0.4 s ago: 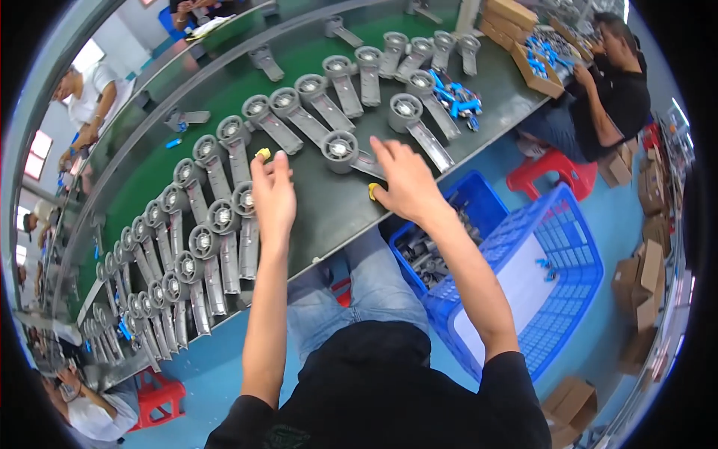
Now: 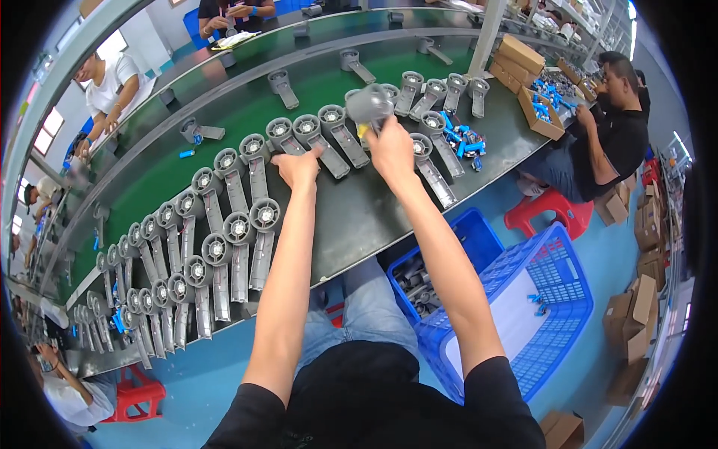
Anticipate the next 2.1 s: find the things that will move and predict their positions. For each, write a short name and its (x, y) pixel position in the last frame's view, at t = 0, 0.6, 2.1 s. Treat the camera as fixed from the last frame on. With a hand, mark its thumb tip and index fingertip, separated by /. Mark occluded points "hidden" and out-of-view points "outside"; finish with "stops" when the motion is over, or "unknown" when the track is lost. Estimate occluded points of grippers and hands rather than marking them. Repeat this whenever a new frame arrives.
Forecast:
left hand: (318, 148)/(281, 155) (341, 153)/(321, 135) (434, 292)/(432, 281)
right hand: (364, 133)/(384, 128) (347, 142)/(369, 129) (428, 313)/(431, 321)

